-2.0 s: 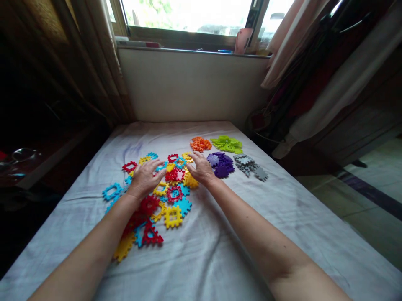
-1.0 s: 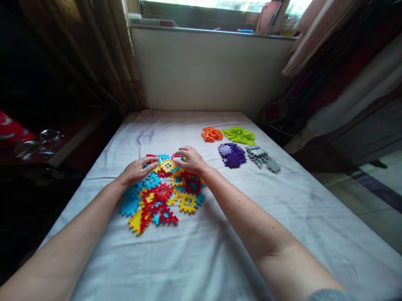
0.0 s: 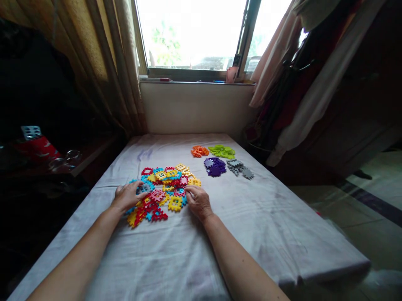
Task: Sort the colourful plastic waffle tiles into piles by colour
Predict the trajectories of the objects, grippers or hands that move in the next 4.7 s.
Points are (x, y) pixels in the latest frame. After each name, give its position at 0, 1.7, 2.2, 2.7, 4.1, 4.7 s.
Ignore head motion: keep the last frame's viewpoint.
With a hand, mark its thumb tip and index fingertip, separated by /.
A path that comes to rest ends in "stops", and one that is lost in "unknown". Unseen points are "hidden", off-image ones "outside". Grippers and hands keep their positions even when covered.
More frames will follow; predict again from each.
yellow four-pane window tile: (175, 203) (175, 203) (175, 204) (188, 187) (216, 189) hidden
solid yellow waffle tile: (133, 218) hidden hidden hidden (122, 222) (211, 182)
left hand: (145, 192)/(144, 186) (161, 208)/(158, 192) (155, 203)/(154, 193) (141, 197)/(142, 193) (120, 195)/(123, 192) (162, 208)/(159, 191)
right hand: (187, 193)/(182, 191) (239, 174)/(238, 169) (173, 214)/(174, 203) (194, 188)/(191, 188) (127, 223)/(131, 226) (220, 180)/(216, 182)

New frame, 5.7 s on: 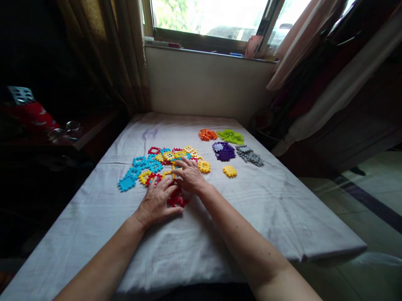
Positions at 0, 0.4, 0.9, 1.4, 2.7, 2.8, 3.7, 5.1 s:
yellow open frame tile: hidden (169, 175) (226, 167) (230, 170) (230, 170) (230, 170) hidden hidden
yellow cut-out tile: (146, 177) (146, 177) (146, 177) (146, 177) (148, 169) (151, 163) (228, 168) (229, 168)
left hand: (181, 207)/(180, 187) (166, 196)/(172, 190) (158, 191)/(166, 185) (151, 193)/(146, 180) (149, 198)/(140, 179) (150, 196)/(142, 179) (142, 169)/(132, 161) (167, 170)/(160, 159)
right hand: (174, 180)/(171, 174) (172, 176)/(170, 176) (234, 163)/(229, 161) (206, 165)/(202, 164) (155, 166)/(156, 169) (161, 161)/(161, 164) (225, 166)/(223, 164) (174, 155)/(173, 152)

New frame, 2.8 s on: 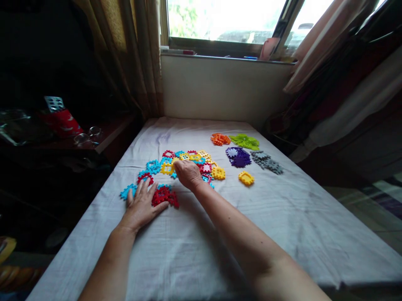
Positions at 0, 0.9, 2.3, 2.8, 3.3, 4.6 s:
yellow cut-out tile: (167, 168) (245, 175) (245, 174) (245, 174) (245, 174) hidden
left hand: (164, 201)/(156, 183) (157, 173)/(147, 164) (182, 175)/(174, 163) (181, 175)/(174, 166) (181, 175)/(174, 166) (184, 178)/(181, 163)
right hand: (175, 166)/(175, 169) (241, 172)/(238, 170) (187, 159)/(186, 157) (209, 155)/(205, 155) (191, 157)/(189, 157) (230, 178)/(229, 170)

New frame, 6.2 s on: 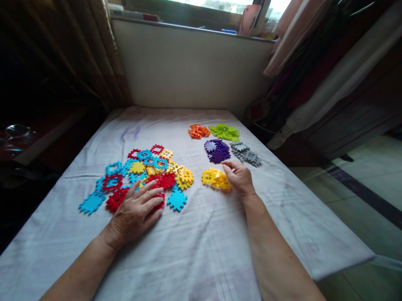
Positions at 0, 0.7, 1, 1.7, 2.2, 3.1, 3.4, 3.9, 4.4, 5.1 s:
yellow waffle tile: (185, 177) (184, 178) (185, 179) (226, 175) (227, 176) hidden hidden hidden hidden hidden
yellow window tile: hidden hidden hidden (183, 182) (183, 182) (217, 172) hidden hidden hidden hidden
yellow window tile: hidden hidden hidden hidden hidden (181, 172) (181, 171) (200, 164) (205, 170) (207, 171)
left hand: (159, 209)/(165, 202) (166, 205)/(167, 184) (165, 206)/(168, 192) (151, 200)/(153, 202) (135, 192)/(139, 195) (137, 192)/(140, 196) stops
right hand: (223, 166)/(220, 165) (185, 183)/(183, 172) (185, 182)/(183, 171) (225, 171)/(227, 170) (177, 189)/(184, 180) (214, 169)/(216, 168) (183, 176)/(187, 171) (198, 168)/(200, 164) (204, 171)/(204, 165) (167, 183)/(167, 172)

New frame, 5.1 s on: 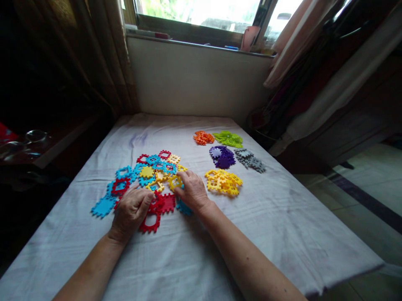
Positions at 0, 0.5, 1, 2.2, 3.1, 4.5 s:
yellow cut-out tile: (175, 182) (226, 173) (230, 179) hidden hidden hidden
left hand: (151, 196)/(154, 199) (152, 197)/(154, 200) (138, 191)/(142, 195) (151, 206)/(153, 195) (150, 197)/(149, 200) (146, 194)/(146, 197)
right hand: (175, 187)/(175, 176) (231, 172)/(226, 166) (191, 173)/(189, 168) (154, 190)/(154, 190) (222, 183)/(222, 184) (175, 172)/(175, 170)

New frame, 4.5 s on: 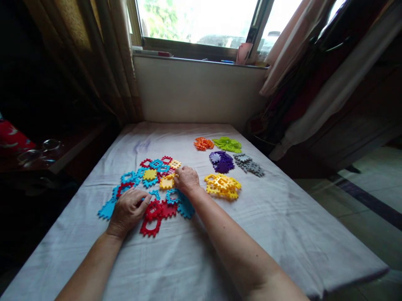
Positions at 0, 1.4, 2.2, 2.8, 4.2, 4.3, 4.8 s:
pile of yellow tiles: (222, 186) (211, 185) (188, 165) (180, 147) stops
left hand: (150, 197)/(149, 200) (187, 191)/(183, 183) (171, 176)/(169, 167) (171, 178)/(169, 168) (111, 173)/(115, 173) (111, 173)/(115, 173) (117, 174)/(119, 174)
right hand: (177, 177)/(177, 174) (209, 198)/(211, 179) (182, 171)/(187, 161) (175, 149)/(178, 143) (178, 162)/(178, 162) (177, 162)/(176, 162) (181, 162)/(178, 162)

